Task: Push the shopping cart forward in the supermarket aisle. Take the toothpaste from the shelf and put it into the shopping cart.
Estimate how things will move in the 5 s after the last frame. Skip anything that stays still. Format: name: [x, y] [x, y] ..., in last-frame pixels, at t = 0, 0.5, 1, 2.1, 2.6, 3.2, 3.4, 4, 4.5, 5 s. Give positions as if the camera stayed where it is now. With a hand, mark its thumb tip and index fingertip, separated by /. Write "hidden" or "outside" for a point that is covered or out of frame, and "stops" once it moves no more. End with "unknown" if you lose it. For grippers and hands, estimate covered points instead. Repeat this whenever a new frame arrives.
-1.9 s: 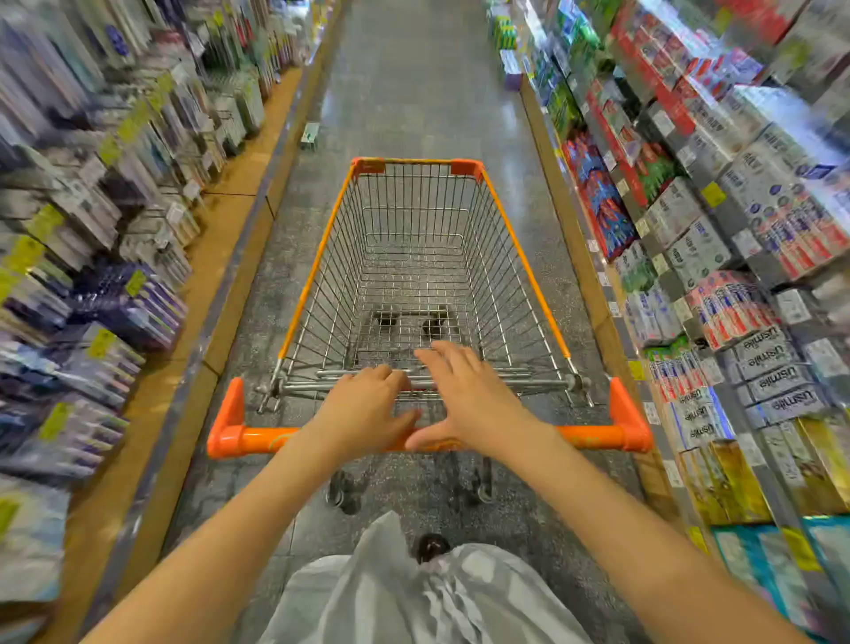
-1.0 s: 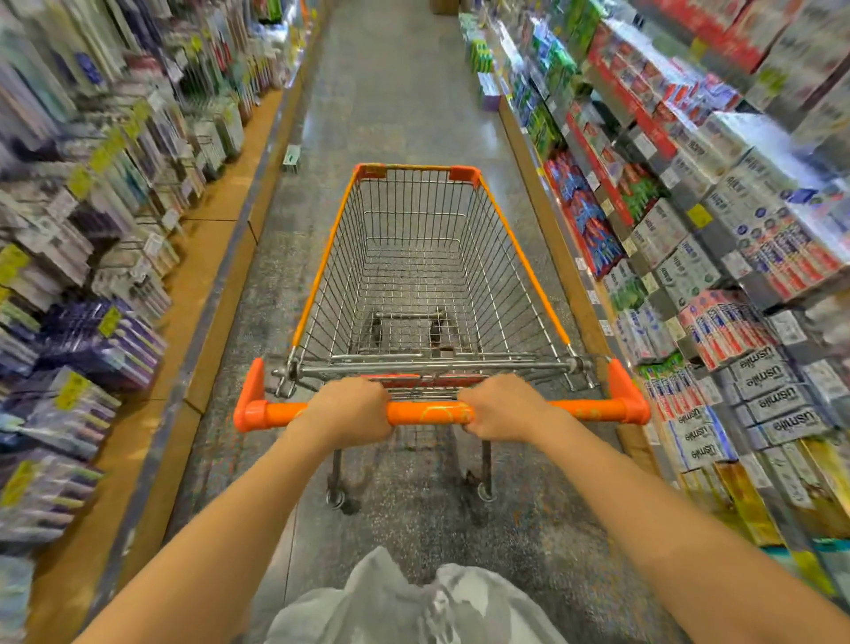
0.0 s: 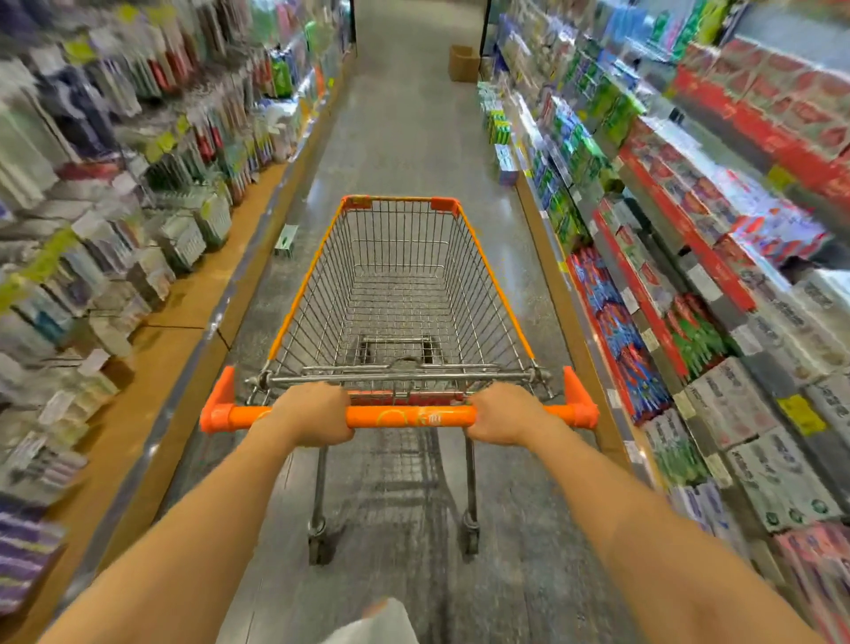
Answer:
orange-trimmed wire shopping cart: [400, 319] [396, 224] [405, 165] [416, 90] [419, 71] [422, 51] [422, 45] [418, 38] [430, 50] [430, 50]
left hand: [350, 427]/[338, 427] [371, 244]/[363, 246] [390, 157]/[383, 158] [405, 68]/[402, 66] [414, 47]/[411, 42] [414, 25]/[412, 21] [415, 22]/[412, 17] [412, 13]/[410, 8] outside outside
right hand: [467, 425]/[482, 425] [449, 241]/[454, 242] [446, 158]/[451, 161] [444, 66]/[447, 68] [446, 48]/[449, 50] [443, 27]/[445, 29] [442, 22]/[446, 22] [438, 15]/[439, 15] outside outside

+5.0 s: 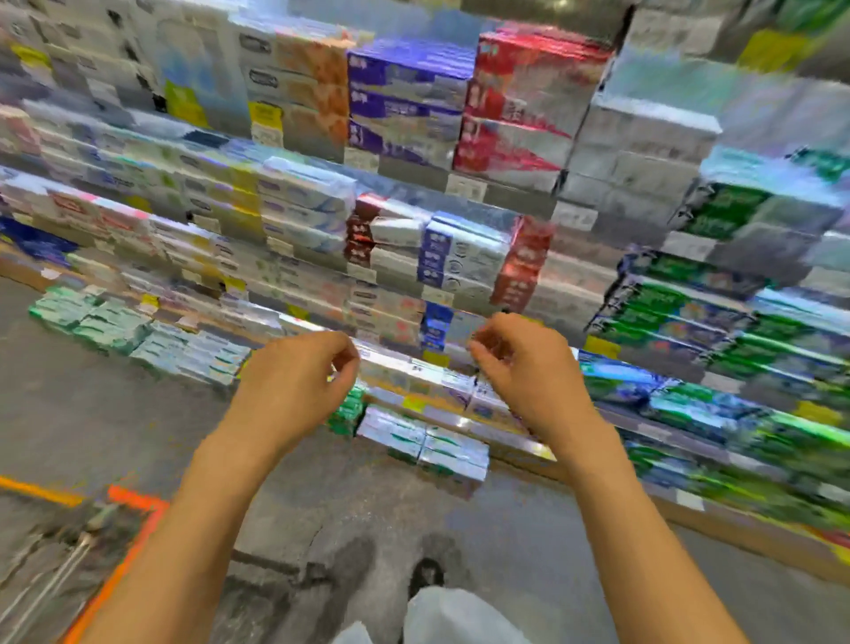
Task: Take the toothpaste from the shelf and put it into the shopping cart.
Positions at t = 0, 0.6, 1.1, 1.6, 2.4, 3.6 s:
white and green toothpaste box: [452, 466] [452, 466] [452, 466] [450, 463] [471, 407] outside
white and green toothpaste box: [456, 451] [456, 451] [456, 451] [455, 451] [474, 398] hidden
left hand: [354, 360]/[354, 364] [443, 356]/[445, 359] [440, 458]/[439, 431] [442, 476]/[448, 443] [446, 431]/[462, 390] unknown
right hand: [468, 344]/[478, 351] [539, 372]/[539, 372] [479, 458]/[486, 449] [458, 474]/[466, 446] [481, 437]/[490, 391] outside

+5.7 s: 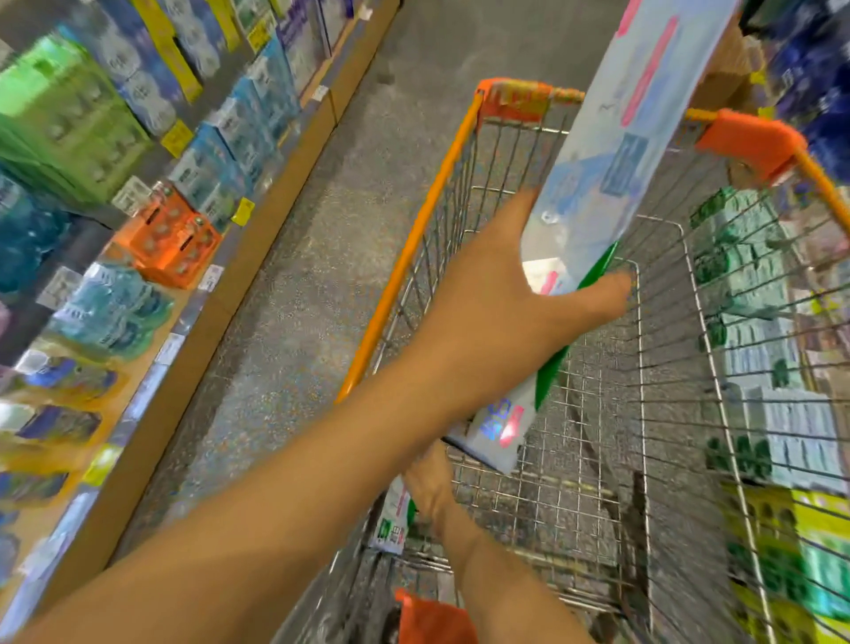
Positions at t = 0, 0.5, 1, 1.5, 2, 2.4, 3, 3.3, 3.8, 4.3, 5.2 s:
white and green toothpaste box: [584, 219] [528, 291] [515, 375] [431, 485] [437, 481] [436, 476] [444, 487] stops
left hand: [622, 280]/[596, 209] [569, 334]/[541, 259] [531, 280]/[489, 235] [553, 288]/[511, 230] [512, 320]/[501, 277] [532, 323]/[522, 273] unknown

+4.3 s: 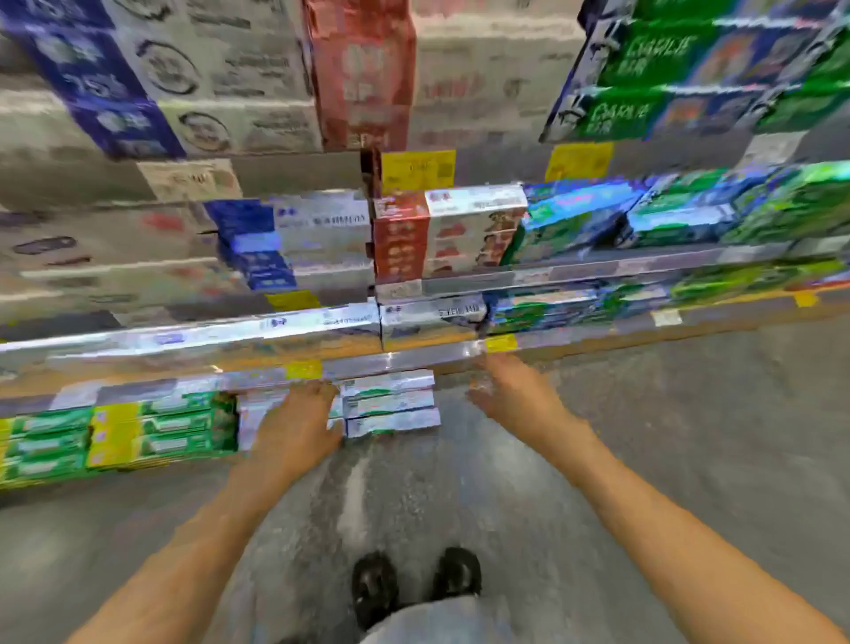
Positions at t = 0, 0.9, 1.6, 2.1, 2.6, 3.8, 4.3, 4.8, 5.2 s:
white and green toothpaste box: [388, 384] [387, 388] [397, 441] [397, 442] [393, 443] hidden hidden hidden hidden
left hand: [342, 418]/[337, 382] [373, 417]/[374, 392] [395, 449]/[396, 427] [379, 473]/[380, 431] [380, 458]/[381, 417] unknown
right hand: [469, 392]/[467, 363] [424, 393]/[422, 371] [436, 446]/[434, 425] [435, 453]/[429, 423] [421, 446]/[411, 412] unknown

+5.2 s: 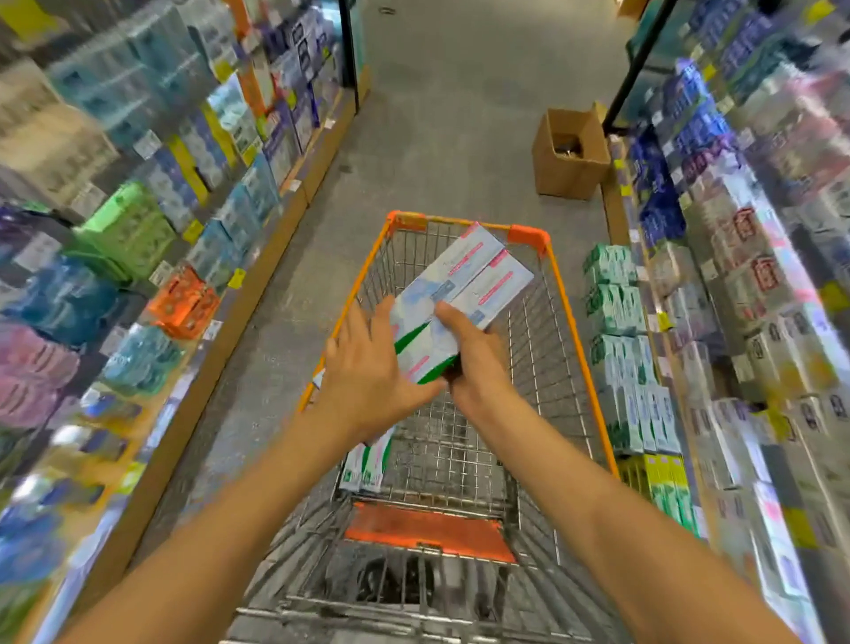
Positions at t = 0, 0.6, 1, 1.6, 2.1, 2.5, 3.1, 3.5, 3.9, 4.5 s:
white and green toothpaste box: [445, 335] [434, 385] [414, 426] [401, 441] stops
white and green toothpaste box: [414, 303] [400, 373] [378, 383] [390, 404] [412, 393] [438, 429] [419, 439] [421, 446] stops
left hand: [442, 372]/[391, 292] [428, 370]/[407, 344] [398, 385]/[382, 361] [404, 409]/[389, 388] [431, 404]/[404, 371] [407, 392]/[392, 365] [410, 391]/[393, 364] [457, 324]/[450, 296] outside unknown
right hand: [433, 312]/[443, 301] [421, 364]/[432, 355] [406, 409]/[422, 399] [400, 430]/[409, 437] [395, 384]/[410, 377] [423, 409]/[441, 414] [408, 426]/[428, 434] [468, 331]/[503, 311] outside unknown

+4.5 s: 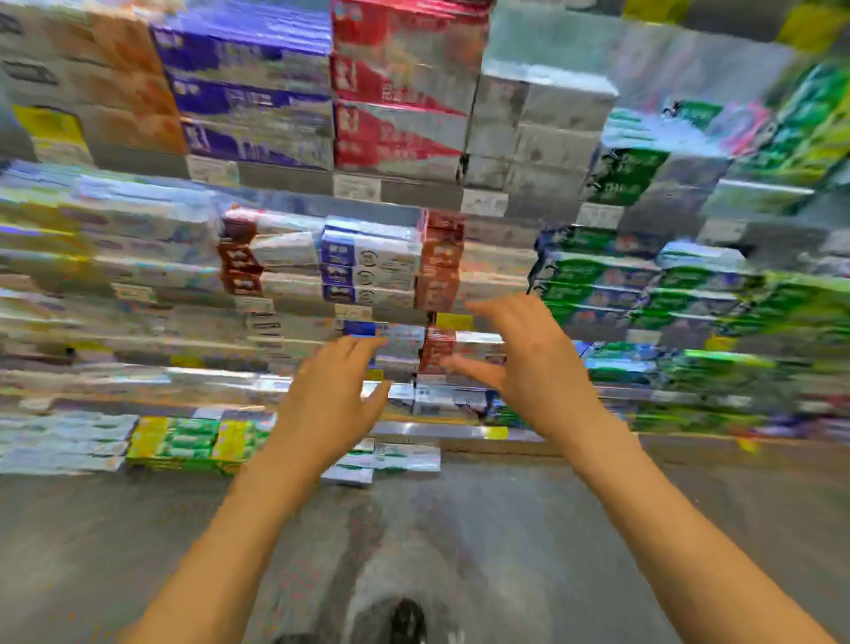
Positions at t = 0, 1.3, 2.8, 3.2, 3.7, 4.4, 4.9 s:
white and green toothpaste box: [406, 463] [404, 463] [398, 337] outside hidden hidden outside
white and green toothpaste box: [406, 451] [405, 450] [392, 294] outside hidden hidden outside
left hand: [387, 383]/[380, 344] [410, 476]/[409, 443] [369, 390]/[406, 273] outside unknown
right hand: [445, 353]/[471, 312] [419, 473]/[421, 443] [447, 354]/[446, 276] [110, 495]/outside unknown

